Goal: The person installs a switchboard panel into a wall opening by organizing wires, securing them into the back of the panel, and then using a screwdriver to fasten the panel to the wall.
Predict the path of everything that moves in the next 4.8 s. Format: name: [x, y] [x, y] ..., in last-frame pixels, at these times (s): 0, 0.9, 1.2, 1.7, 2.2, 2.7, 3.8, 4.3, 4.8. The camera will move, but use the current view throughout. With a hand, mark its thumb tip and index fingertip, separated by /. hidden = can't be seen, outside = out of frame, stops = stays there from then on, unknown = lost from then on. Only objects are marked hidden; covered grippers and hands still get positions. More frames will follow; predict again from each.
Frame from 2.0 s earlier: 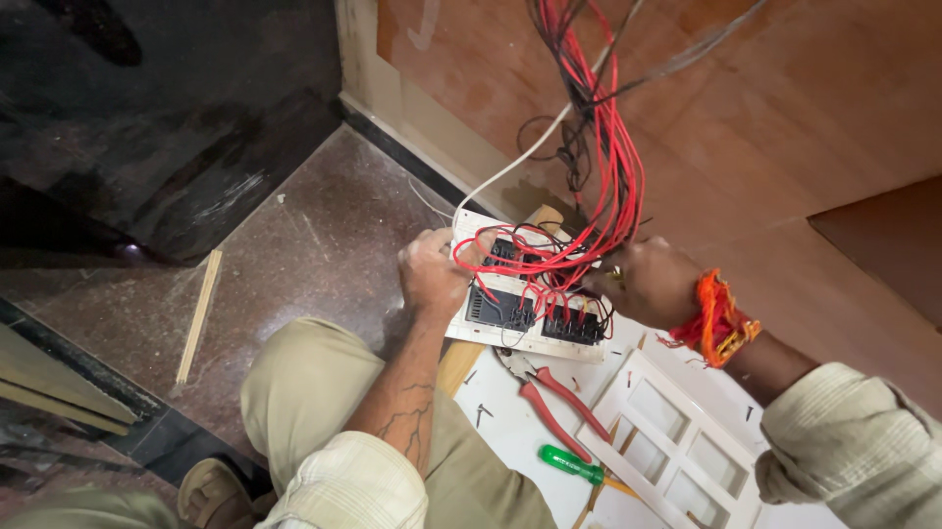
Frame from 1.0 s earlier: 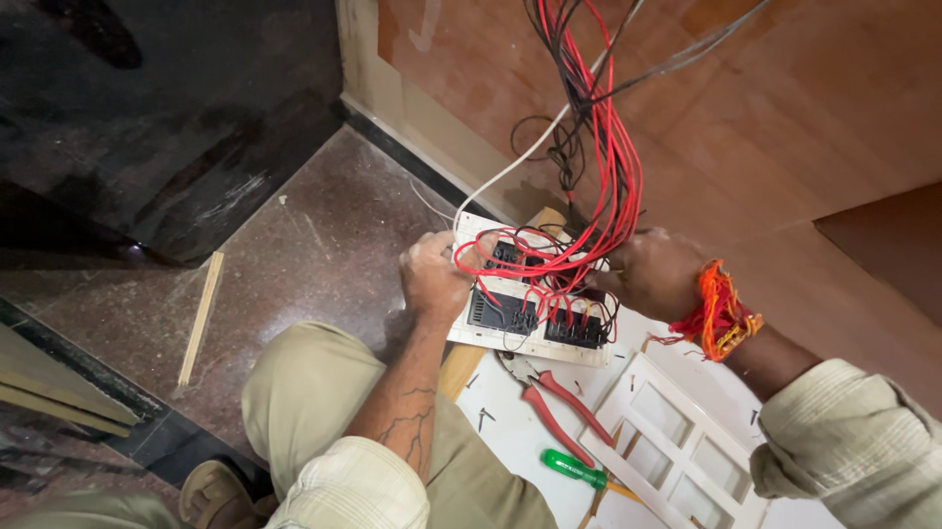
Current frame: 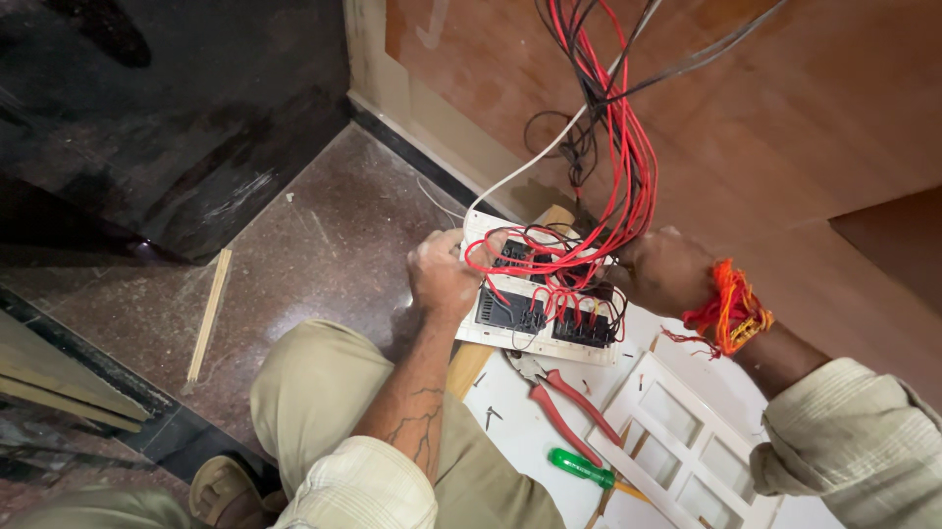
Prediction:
white switchboard panel: [540, 291] [547, 290] [541, 290] [547, 313] [614, 312] [650, 231] stops
bundle of red and black wires: [626, 147] [626, 147] [626, 147] [626, 147] [626, 147] [626, 147] outside outside outside
small yellow screwdriver: [617, 263] [620, 267] [619, 275] [604, 282] [530, 390] [521, 391] hidden hidden hidden
left hand: [503, 238]/[472, 237] [497, 240]/[470, 234] [501, 239]/[469, 240] [503, 237]/[468, 231] [504, 279]/[491, 215] [523, 203]/[493, 156] [565, 77]/[560, 149] outside outside
right hand: [600, 274]/[612, 278] [601, 278]/[603, 274] [609, 289]/[602, 282] [592, 284]/[599, 271] [521, 403]/[536, 386] [639, 231]/[641, 238] [537, 223]/[519, 205] [762, 151]/[707, 114] [754, 79]/[773, 37]

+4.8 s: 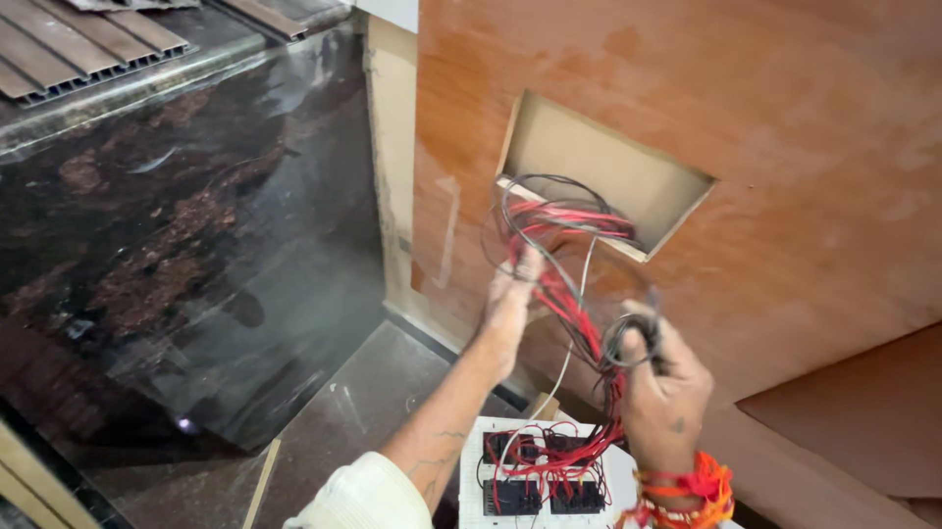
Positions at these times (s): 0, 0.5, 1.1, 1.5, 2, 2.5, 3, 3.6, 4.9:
white switchboard panel: [542, 476] [542, 476] [542, 476] [561, 436] [565, 387] [592, 384] [576, 377] [549, 370] [563, 375]
bundle of red and black wires: [559, 282] [580, 224] [576, 226] [587, 237] [614, 243] [586, 211] [574, 205] [574, 205] [595, 196]
left hand: [531, 248]/[544, 260] [544, 270]/[516, 244] [623, 365]/[603, 386] [624, 353]/[614, 370] [642, 260]/[634, 286] [627, 252]/[600, 250] [623, 246]/[604, 239] [624, 245]/[602, 240] [617, 248]/[592, 259]
right hand: [625, 329]/[629, 304] [597, 227]/[601, 202] [564, 204]/[563, 193] [588, 244]/[593, 204] [643, 442]/[584, 412] [655, 442]/[609, 388] [661, 431]/[615, 381] [648, 442]/[580, 402] [505, 418]/[515, 390]

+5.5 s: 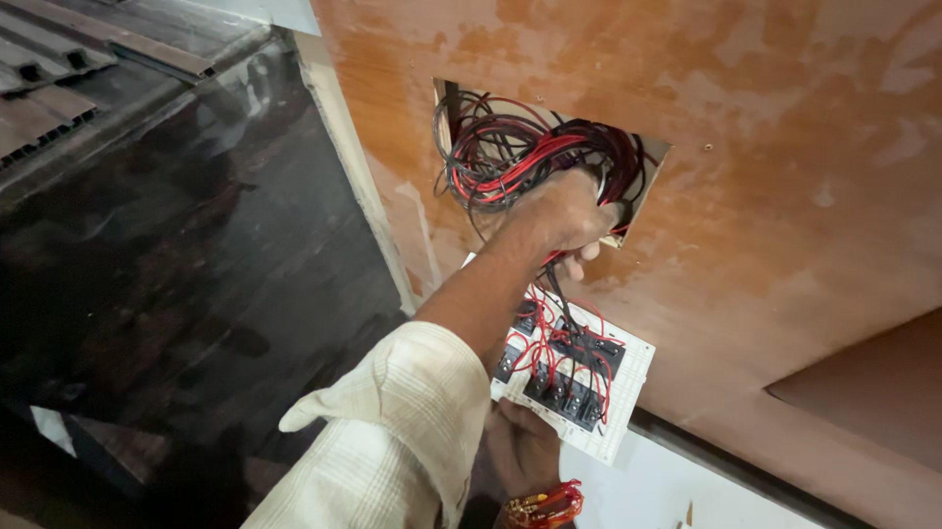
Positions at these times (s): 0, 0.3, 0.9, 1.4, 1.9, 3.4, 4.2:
white switchboard panel: [559, 360] [554, 363] [556, 374] [553, 369] [531, 355] [510, 358] [510, 358]
left hand: [616, 212]/[595, 232] [619, 215]/[598, 234] [619, 215]/[597, 235] [612, 217]/[588, 237] [607, 216]/[592, 238] [604, 223]/[609, 209] [487, 218]/[503, 188]
right hand: [509, 403]/[509, 376] [505, 409]/[515, 365] [516, 429]/[526, 373] [536, 429]/[541, 385] [533, 421]/[534, 384] [592, 238]/[596, 178] [587, 231]/[589, 201]

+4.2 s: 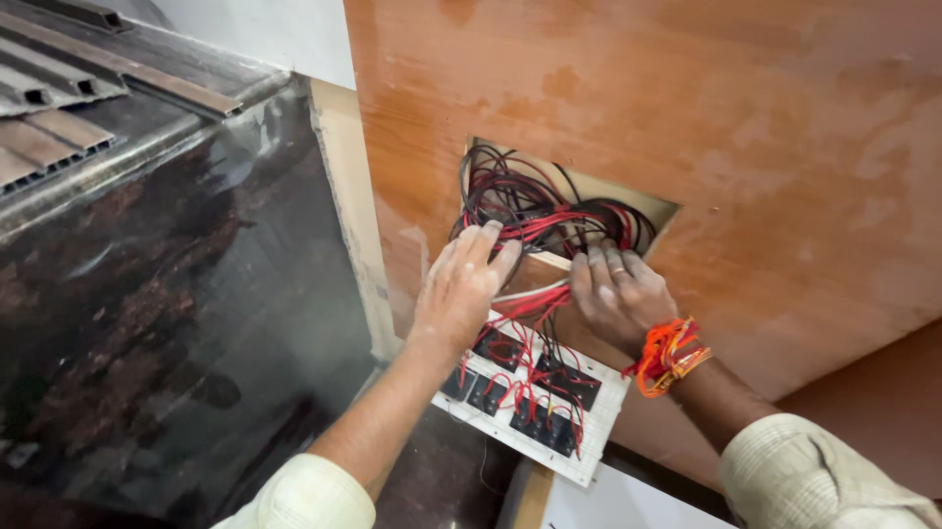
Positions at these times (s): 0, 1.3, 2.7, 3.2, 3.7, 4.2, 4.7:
bundle of red and black wires: [545, 220] [548, 230] [535, 237] [535, 243] [535, 250] [538, 256] [540, 261]
left hand: [495, 271]/[509, 242] [525, 247]/[510, 223] [493, 227]/[497, 218] [473, 282]/[495, 250] [491, 252]/[489, 238] [492, 267]/[501, 262] [505, 244]/[504, 243]
right hand: [589, 281]/[590, 253] [567, 281]/[578, 265] [552, 273]/[562, 264] unknown

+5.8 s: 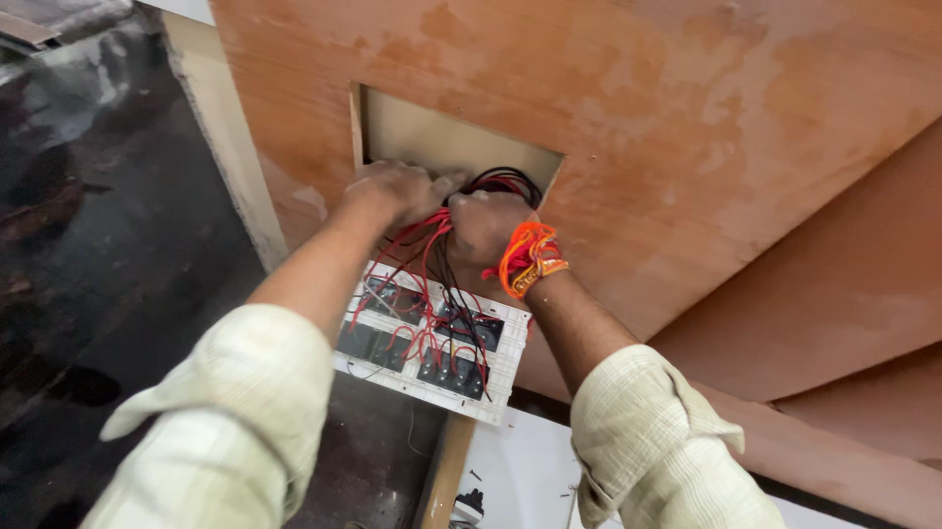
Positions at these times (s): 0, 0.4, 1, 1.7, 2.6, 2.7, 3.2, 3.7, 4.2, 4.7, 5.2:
bundle of red and black wires: [449, 210] [449, 212] [448, 214] [448, 213] [440, 206] [438, 201] [441, 209] [440, 212] [436, 214] [405, 222] [396, 216]
left hand: [462, 175]/[427, 190] [466, 180]/[428, 181] [438, 189]/[419, 190] [438, 204]/[432, 201] [438, 222]/[421, 204] [436, 221]/[422, 201] [440, 235]/[424, 198] [424, 233]/[423, 200] [422, 221]/[425, 205] [413, 216]/[408, 186] [402, 274]/[362, 247]
right hand: [459, 231]/[468, 221] [456, 236]/[468, 228] [459, 236]/[468, 223] [456, 230]/[464, 217] [469, 220]/[475, 211] [462, 213]/[472, 210] [461, 237]/[474, 202] [479, 232]/[487, 189] [447, 247]/[454, 205] [441, 218]/[445, 205] [432, 201]/[444, 210]

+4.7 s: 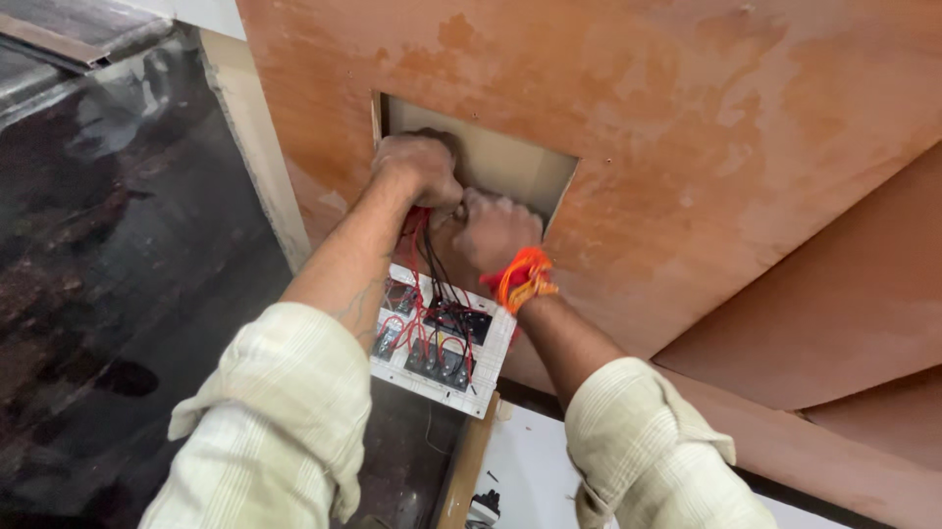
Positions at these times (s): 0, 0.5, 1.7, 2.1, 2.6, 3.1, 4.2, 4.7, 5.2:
white switchboard panel: [424, 335] [424, 335] [424, 335] [424, 335] [424, 335] [441, 343] [396, 294] [395, 291] [410, 305]
bundle of red and black wires: [430, 220] [422, 216] [432, 230] [428, 224] [430, 225] [436, 222] [438, 180] [450, 194] [423, 202]
left hand: [437, 215]/[433, 187] [429, 268]/[391, 242] [422, 258]/[434, 259] [400, 238]/[400, 239] [450, 265]/[391, 221] [446, 249]/[433, 262] [442, 184]/[419, 172] [443, 193]/[430, 182] [392, 218]/[376, 194]
right hand: [465, 216]/[468, 204] [456, 200]/[467, 209] [434, 188]/[462, 220] [432, 192]/[474, 229] [422, 210]/[460, 227] [442, 176]/[457, 208] [445, 178]/[455, 188] [464, 193]/[464, 185] [465, 194]/[471, 200]

